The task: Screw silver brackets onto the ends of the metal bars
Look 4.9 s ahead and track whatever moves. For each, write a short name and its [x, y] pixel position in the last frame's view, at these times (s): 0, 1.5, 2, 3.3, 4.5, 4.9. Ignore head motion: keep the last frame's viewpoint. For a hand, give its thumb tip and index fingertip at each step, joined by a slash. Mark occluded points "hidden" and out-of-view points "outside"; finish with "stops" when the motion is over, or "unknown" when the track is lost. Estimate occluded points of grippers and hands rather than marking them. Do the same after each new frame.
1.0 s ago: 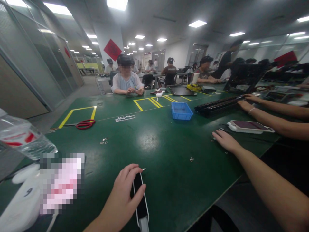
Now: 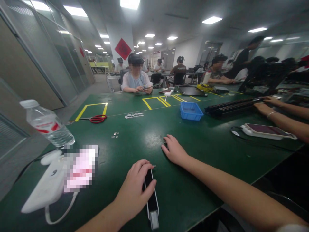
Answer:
silver metal bar with black strip: [152, 196] [158, 194] [179, 171] [173, 171] [161, 178] [162, 177]
bunch of silver brackets and washers: hidden [136, 157] [133, 155] [128, 157] [126, 159] [124, 158]
left hand: [152, 180]/[156, 169] [141, 156]/[143, 155] [135, 158]/[136, 158] [134, 161]/[131, 149] [131, 160]/[133, 146] [125, 155]/[124, 143]
right hand: [162, 146]/[162, 140] [150, 179]/[149, 172] [166, 160]/[159, 158] [161, 155]/[154, 152] [152, 170]/[145, 158] [153, 169]/[146, 158]

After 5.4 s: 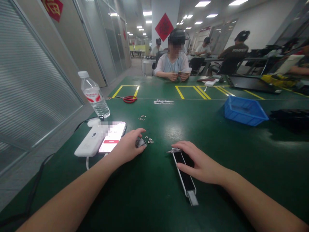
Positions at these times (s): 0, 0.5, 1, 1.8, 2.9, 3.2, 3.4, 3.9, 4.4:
bunch of silver brackets and washers: [142, 142] [142, 140] [139, 142] [140, 130] stops
left hand: [144, 146]/[146, 133] [144, 145]/[147, 135] [141, 136]/[142, 135] [138, 125]/[140, 122] [138, 139]/[144, 137] [134, 140]/[144, 135] [138, 139]/[143, 137] [141, 142]/[145, 140] [143, 141]/[148, 141]

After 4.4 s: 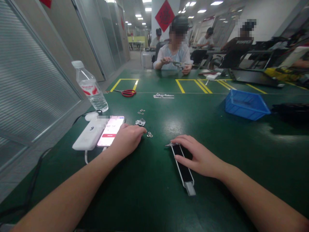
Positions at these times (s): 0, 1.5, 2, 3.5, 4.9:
left hand: [142, 135]/[146, 135] [161, 148]/[165, 148] [163, 147]/[166, 148] [161, 148]/[164, 150] [163, 151]/[164, 151]

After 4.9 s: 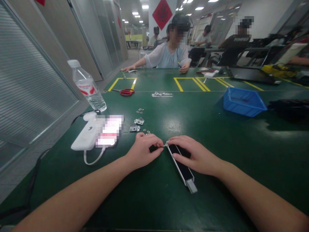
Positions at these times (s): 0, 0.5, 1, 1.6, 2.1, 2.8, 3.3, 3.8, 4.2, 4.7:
silver metal bar with black strip: [181, 165] [181, 165] [181, 165] [181, 165] [181, 164] [176, 169] [175, 172] stops
left hand: [161, 149]/[163, 149] [162, 149]/[162, 149] [163, 149]/[163, 148] [163, 149]/[162, 148] [162, 149]/[163, 148] [162, 148]/[163, 148] [163, 150]/[165, 149] [161, 152]/[165, 148] [155, 149]/[159, 138] [142, 136]/[146, 131]
right hand: [174, 155]/[166, 145] [174, 155]/[166, 145] [173, 155]/[166, 145] [174, 152]/[167, 142] [180, 146]/[175, 145] [177, 148]/[177, 149] [176, 150]/[176, 152] [176, 152]/[174, 152] stops

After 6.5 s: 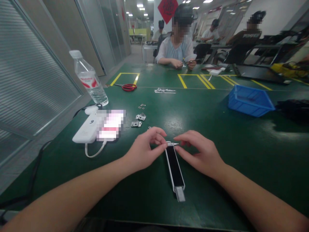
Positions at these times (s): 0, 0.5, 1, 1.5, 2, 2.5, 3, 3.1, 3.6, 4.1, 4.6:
small metal washer: hidden [174, 152] [177, 150] [178, 145] [178, 144] [175, 144] [175, 144] [175, 144] hidden hidden hidden
left hand: [167, 145]/[166, 138] [174, 153]/[167, 142] [172, 149]/[168, 143] [160, 148]/[160, 148] [160, 147]/[161, 148] [161, 147]/[162, 149] [161, 148]/[161, 149] [160, 149]/[161, 148] [152, 145]/[152, 119] [152, 144]/[152, 118] [151, 141]/[149, 116]
right hand: [178, 146]/[174, 143] [175, 153]/[171, 152] [179, 150]/[176, 150] [181, 145]/[180, 146] [180, 145]/[178, 146] [177, 146]/[175, 146] [176, 146]/[174, 147] [175, 147]/[174, 147] stops

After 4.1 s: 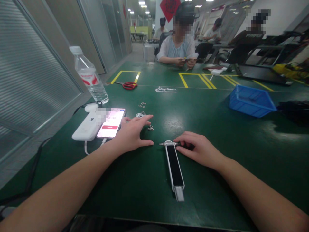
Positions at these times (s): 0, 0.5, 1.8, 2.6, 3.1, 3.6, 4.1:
left hand: [152, 143]/[153, 117] [151, 140]/[149, 115] [143, 131]/[151, 122] [157, 143]/[162, 137] [158, 142]/[159, 142] [159, 141]/[160, 143] [160, 144]/[161, 143]

